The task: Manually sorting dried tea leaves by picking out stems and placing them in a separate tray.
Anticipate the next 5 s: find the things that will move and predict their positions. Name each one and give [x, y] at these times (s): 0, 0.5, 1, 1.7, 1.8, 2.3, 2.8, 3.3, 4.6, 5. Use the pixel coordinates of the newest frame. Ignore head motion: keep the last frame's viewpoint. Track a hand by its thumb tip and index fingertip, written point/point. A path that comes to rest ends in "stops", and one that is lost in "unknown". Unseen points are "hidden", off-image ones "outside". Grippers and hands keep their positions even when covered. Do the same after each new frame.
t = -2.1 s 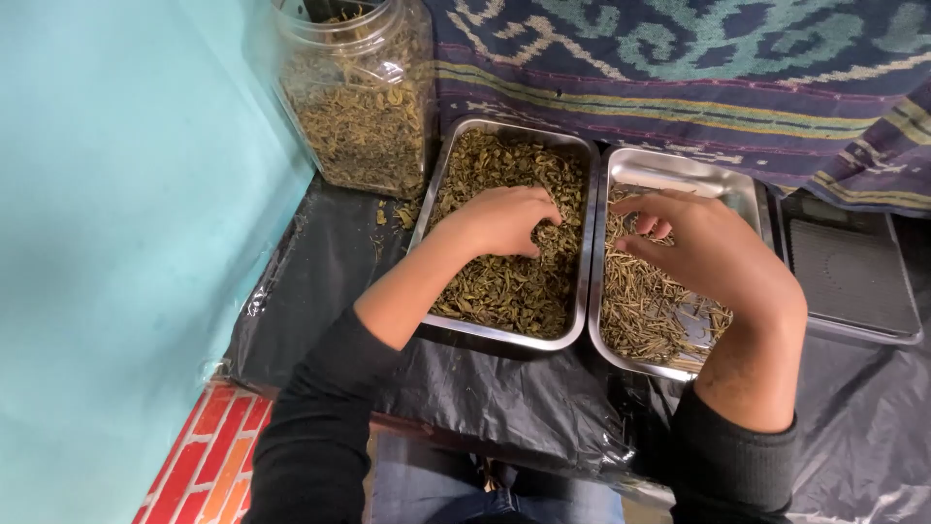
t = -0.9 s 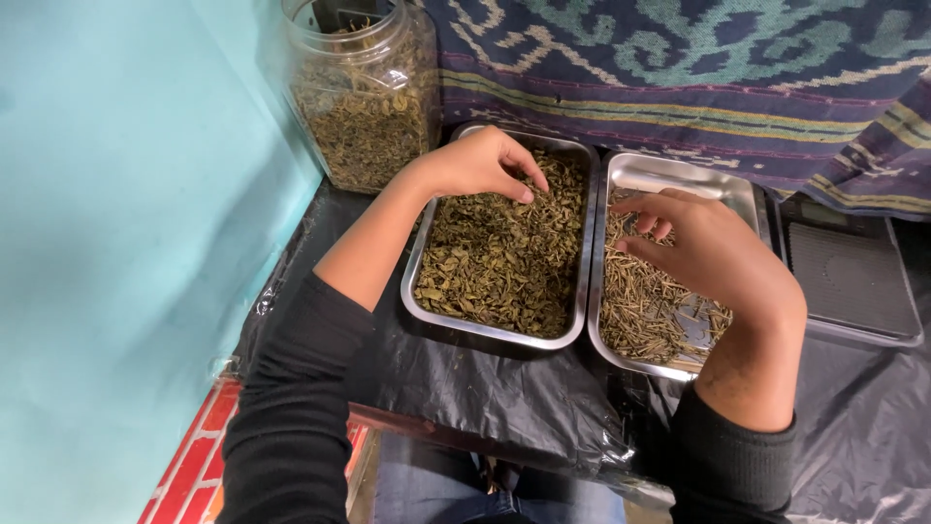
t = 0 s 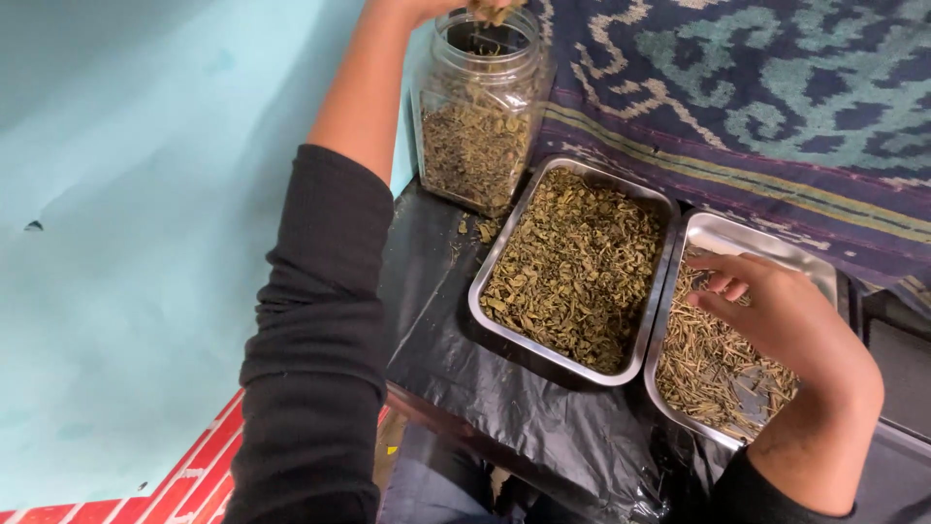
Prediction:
handful of dried tea leaves: [533, 110] [486, 47] hidden hidden hidden hidden hidden hidden hidden hidden
right hand: [696, 300]/[689, 269] [692, 299]/[688, 271] [698, 299]/[694, 274] [702, 300]/[695, 270] [705, 297]/[698, 267] [724, 291]/[716, 268] [738, 291]/[729, 266] [731, 294]/[724, 269] [728, 299]/[746, 288] [720, 293]/[727, 282]

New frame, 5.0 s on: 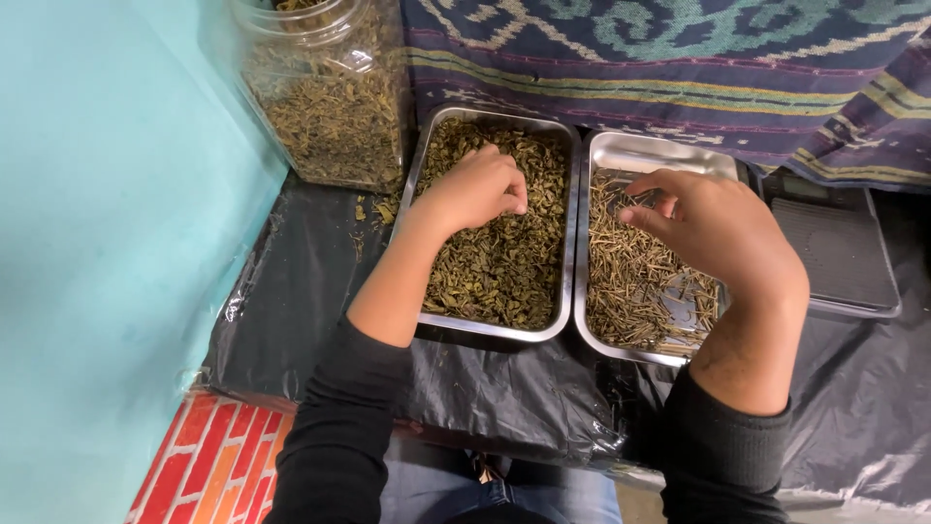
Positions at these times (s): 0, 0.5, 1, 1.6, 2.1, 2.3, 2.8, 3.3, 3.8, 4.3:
thin dried tea stem: hidden hidden hidden [546, 207] [646, 213] hidden hidden hidden hidden hidden
left hand: [524, 216]/[519, 220] [493, 227]/[493, 219] [503, 207]/[504, 221] [542, 211]/[539, 219] [489, 224]/[510, 225] [492, 224]/[512, 213] [521, 221]/[540, 209] [523, 221]/[518, 229] [562, 222]/[554, 221] [497, 245]/[496, 254]
right hand: [622, 215]/[628, 200] [603, 222]/[605, 204] [603, 221]/[606, 201] [574, 221]/[572, 210] [647, 223]/[644, 228] [668, 228]/[694, 237] [656, 215]/[670, 196] [650, 217]/[661, 198] [577, 220]/[574, 209] [665, 217]/[662, 204]

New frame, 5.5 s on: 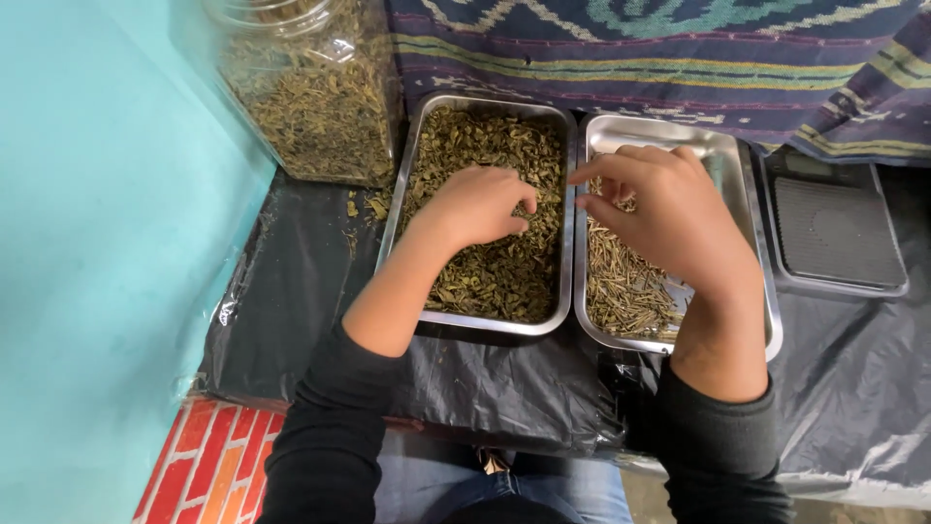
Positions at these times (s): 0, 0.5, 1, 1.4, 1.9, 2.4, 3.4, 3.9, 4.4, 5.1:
thin dried tea stem: hidden hidden [559, 209] [655, 201] hidden hidden hidden hidden hidden hidden
left hand: [519, 229]/[529, 219] [519, 220]/[518, 232] [554, 215]/[551, 216] [492, 252]/[463, 247] [477, 237]/[488, 237] [484, 216]/[485, 236] [533, 215]/[532, 223] [526, 205]/[565, 181] [487, 215]/[508, 220] [542, 218]/[536, 208]
right hand: [585, 201]/[572, 184] [593, 197]/[584, 180] [565, 220]/[565, 211] [655, 210]/[663, 202] [658, 199]/[663, 192] [651, 199]/[657, 186] [541, 218]/[542, 210] [689, 192]/[670, 171] [673, 194]/[662, 169] [657, 192]/[649, 169]

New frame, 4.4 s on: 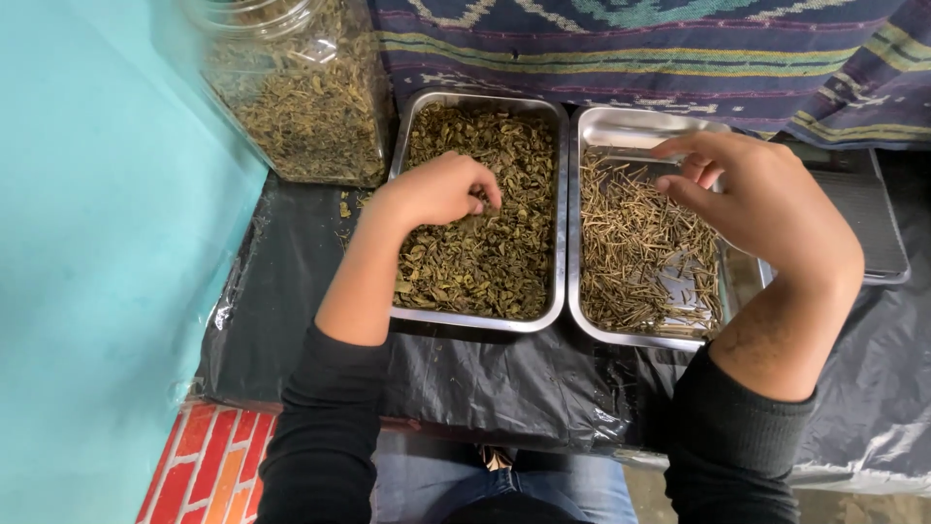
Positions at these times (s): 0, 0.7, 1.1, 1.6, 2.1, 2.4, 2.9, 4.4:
thin dried tea stem: hidden hidden hidden [531, 169] [631, 180] hidden hidden hidden
left hand: [478, 212]/[500, 217] [535, 213]/[530, 203] [524, 211]/[511, 222] [535, 177]/[539, 183] [484, 227]/[484, 215] [496, 225]/[498, 216] [506, 220]/[483, 230] [485, 195]/[484, 187]
right hand: [663, 186]/[652, 161] [647, 184]/[639, 161] [641, 186]/[633, 160] [588, 199]/[589, 186] [633, 190]/[637, 192] [686, 194]/[668, 161] [641, 196]/[642, 164] [668, 182]/[645, 157]

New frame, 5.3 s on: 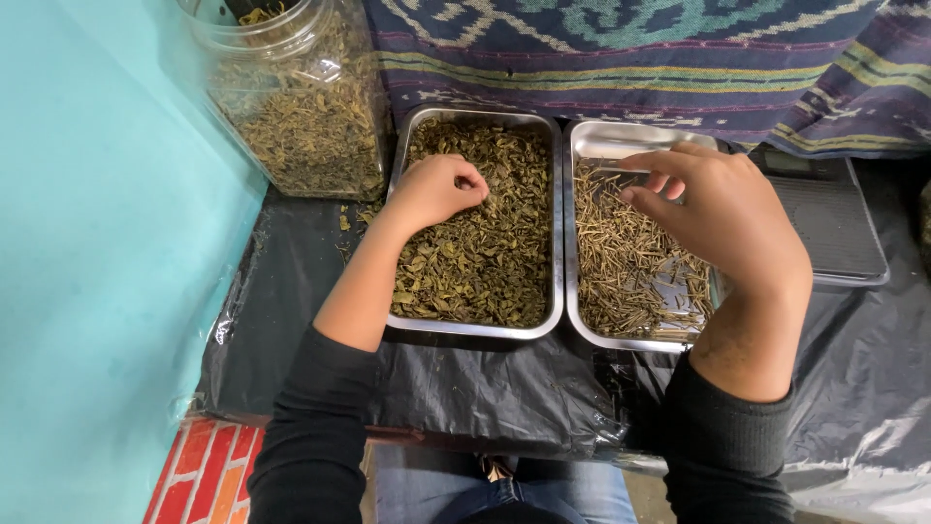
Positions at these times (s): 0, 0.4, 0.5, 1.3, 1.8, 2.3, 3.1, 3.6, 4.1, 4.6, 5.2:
thin dried tea stem: hidden hidden hidden [495, 181] [541, 192] [550, 187] hidden hidden hidden hidden hidden
left hand: [486, 192]/[488, 199] [476, 195]/[478, 183] [475, 201]/[475, 191] [495, 173]/[502, 155] [529, 185]/[537, 182] [511, 172]/[518, 150] [478, 284]/[504, 250] [484, 209]/[522, 188] [466, 214]/[485, 245] [500, 219]/[520, 217] [510, 201]/[525, 178]
right hand: [631, 194]/[622, 172] [631, 194]/[625, 170] [630, 195]/[622, 171] [624, 200]/[621, 174] [545, 207]/[545, 197] [550, 192]/[553, 188] [579, 217]/[578, 189] [609, 194]/[601, 176] [616, 189]/[609, 174] stops

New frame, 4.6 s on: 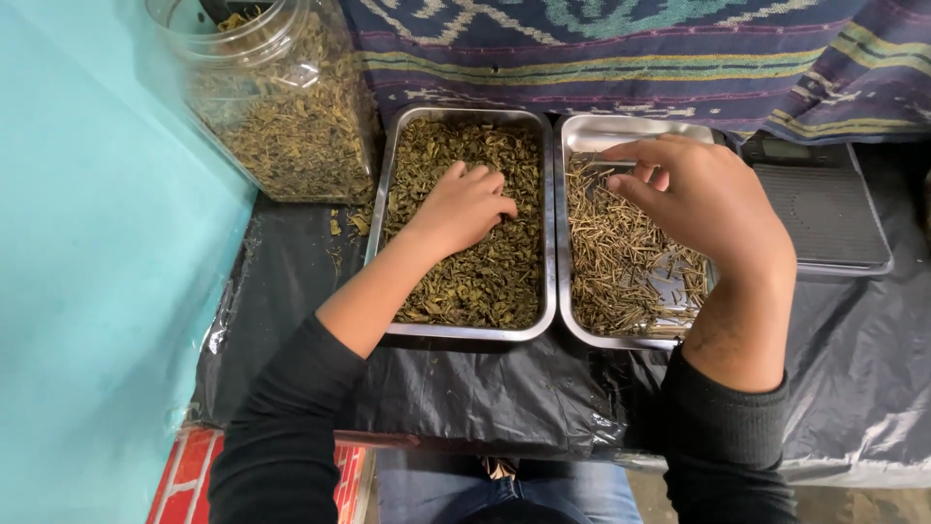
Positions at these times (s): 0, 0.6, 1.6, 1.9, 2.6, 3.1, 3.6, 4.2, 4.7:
thin dried tea stem: hidden [498, 204] [612, 192] hidden hidden hidden hidden hidden hidden
left hand: [494, 217]/[514, 214] [501, 198]/[516, 175] [513, 229]/[523, 219] [497, 257]/[513, 242] [506, 266]/[518, 238] [497, 218]/[505, 205] [493, 205]/[500, 192] [510, 217]/[517, 199] [507, 217]/[515, 198]
right hand: [614, 182]/[603, 162] [614, 183]/[603, 161] [619, 203]/[617, 185] [623, 206]/[623, 166] [615, 205]/[616, 165] [617, 205]/[616, 166] [569, 213]/[567, 190] [522, 219]/[523, 212] [517, 229]/[518, 228]

